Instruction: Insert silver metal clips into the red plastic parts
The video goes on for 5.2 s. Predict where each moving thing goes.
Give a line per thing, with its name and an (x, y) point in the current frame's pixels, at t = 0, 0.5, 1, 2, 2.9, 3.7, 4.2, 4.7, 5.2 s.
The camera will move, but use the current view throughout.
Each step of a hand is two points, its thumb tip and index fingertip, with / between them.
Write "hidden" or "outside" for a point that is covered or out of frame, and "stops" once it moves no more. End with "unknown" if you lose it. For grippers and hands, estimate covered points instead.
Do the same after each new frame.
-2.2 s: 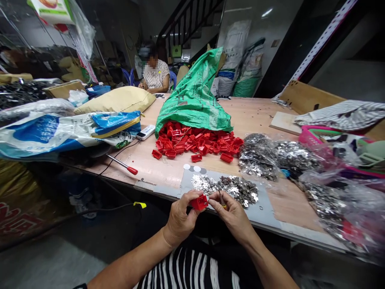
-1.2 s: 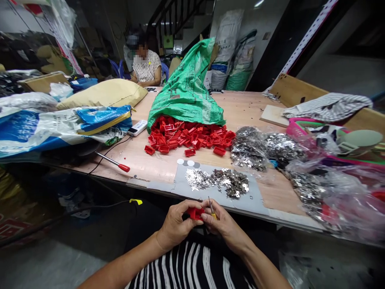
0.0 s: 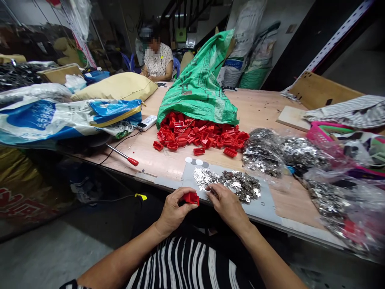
red plastic part: (192, 198) (189, 196) (188, 195) (190, 190) (189, 187) (191, 189) (190, 190) (199, 199) (202, 208)
left hand: (198, 205)/(196, 192) (195, 202)/(193, 190) (194, 201)/(190, 189) (191, 192)/(191, 177) (194, 194)/(196, 183) (196, 195)/(199, 184) (197, 197)/(196, 186) (195, 191)/(195, 196) (199, 198)/(200, 202)
right hand: (209, 192)/(206, 191) (204, 187)/(201, 188) (203, 186)/(200, 186) (199, 196)/(200, 200) (207, 195)/(200, 190) (203, 197)/(197, 197) (206, 196)/(201, 194) (206, 205)/(199, 191) (211, 205)/(203, 205)

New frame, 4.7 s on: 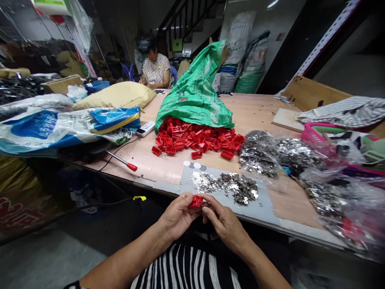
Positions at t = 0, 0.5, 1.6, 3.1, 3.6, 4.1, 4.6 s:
red plastic part: (196, 201) (200, 211) hidden hidden hidden hidden hidden
red plastic part: (197, 155) (197, 155) (197, 155) (192, 206) (193, 203) (195, 202) (196, 210)
left hand: (192, 193)/(192, 199) (197, 201)/(198, 205) (190, 209)/(190, 207) (198, 212)/(193, 194) (198, 210)/(194, 195) (198, 204)/(196, 188) (195, 201)/(204, 197)
right hand: (204, 207)/(197, 194) (209, 208)/(201, 208) (205, 161)/(201, 153) (229, 192)/(226, 193) (213, 200)/(214, 203) (210, 201)/(208, 203) (210, 202)/(206, 205)

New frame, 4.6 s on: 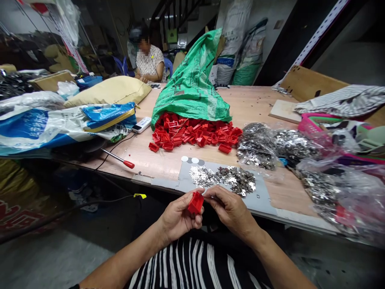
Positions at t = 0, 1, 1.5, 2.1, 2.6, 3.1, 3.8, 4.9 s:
red plastic part: (196, 204) (198, 207) (198, 215) (202, 207) (198, 208) (198, 208) (196, 205) (194, 198)
left hand: (194, 196)/(202, 191) (195, 196)/(202, 193) (200, 201)/(206, 198) (205, 213)/(208, 201) (199, 212)/(201, 202) (201, 214)/(201, 201) (196, 208)/(195, 198) (193, 195)/(192, 183)
right hand: (209, 196)/(204, 199) (209, 198)/(208, 199) (203, 207)/(209, 209) (207, 205)/(207, 203) (205, 208)/(205, 203) (204, 206)/(202, 202) (203, 206)/(202, 201) (215, 185)/(215, 187)

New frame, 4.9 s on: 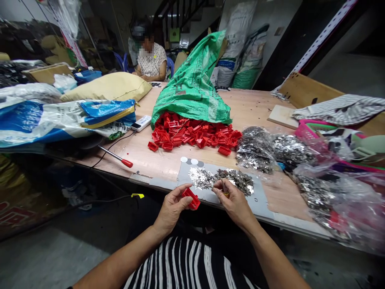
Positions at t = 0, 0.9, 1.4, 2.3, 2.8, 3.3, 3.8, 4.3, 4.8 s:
red plastic part: (192, 199) (197, 196) (196, 195) (197, 198) (196, 197) (197, 197) (198, 194) stops
silver metal clip: (212, 189) (207, 200) (203, 202) hidden hidden hidden hidden hidden (208, 201)
left hand: (192, 197)/(191, 185) (198, 190)/(198, 182) (196, 189)/(198, 181) (202, 199)/(200, 184) (201, 200)/(200, 186) (202, 199)/(201, 185) (204, 196)/(203, 181) (206, 196)/(206, 182) (204, 193)/(203, 180)
right hand: (214, 188)/(214, 189) (211, 202)/(204, 201) (206, 201)/(204, 203) (207, 207)/(200, 206) (206, 207)/(198, 205) (205, 206)/(200, 204) (205, 205)/(198, 199) (208, 204)/(205, 203) (209, 202)/(208, 204)

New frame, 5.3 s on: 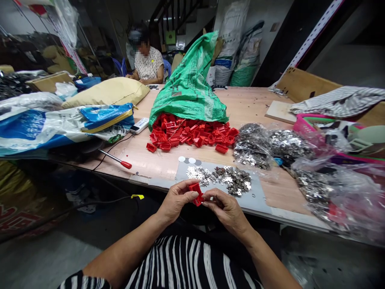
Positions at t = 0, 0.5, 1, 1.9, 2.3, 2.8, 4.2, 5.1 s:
red plastic part: (196, 193) (195, 194) (193, 195) (186, 189) (186, 188) (185, 188) (184, 193) (194, 202)
small yellow-handled screwdriver: hidden hidden hidden (194, 193) (194, 193) (194, 193) (205, 198) hidden
left hand: (199, 193)/(199, 180) (200, 196)/(199, 183) (196, 195)/(195, 183) (191, 195)/(193, 181) (191, 195)/(193, 181) (191, 195)/(193, 181) (194, 199)/(191, 188) (189, 193)/(193, 196)
right hand: (204, 201)/(202, 200) (203, 202)/(200, 203) (203, 200)/(199, 201) (199, 195)/(194, 194) (199, 195)/(194, 195) (199, 195)/(194, 195) (206, 199)/(201, 194) (202, 204)/(194, 197)

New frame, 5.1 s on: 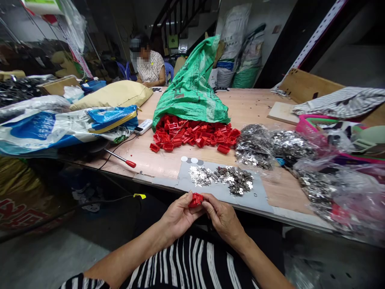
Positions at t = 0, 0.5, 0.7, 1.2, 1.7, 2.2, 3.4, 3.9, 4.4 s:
red plastic part: (196, 200) (192, 207) hidden hidden hidden hidden hidden hidden hidden
red plastic part: (168, 147) (168, 147) (168, 147) (168, 147) (168, 147) (172, 153) (191, 183) (195, 188) (196, 189)
left hand: (191, 191)/(195, 195) (193, 200)/(194, 202) (188, 201)/(189, 199) (187, 202)/(187, 200) (182, 168)/(183, 163) (175, 157)/(173, 154) (193, 187)/(194, 180) (196, 191)/(200, 184) (199, 194)/(200, 186)
right hand: (204, 202)/(196, 196) (205, 199)/(201, 198) (205, 193)/(202, 190) (199, 185)/(196, 183) (199, 185)/(199, 186) (204, 183)/(203, 183) (202, 179)/(201, 179) (202, 183)/(200, 182) (206, 184)/(205, 185)

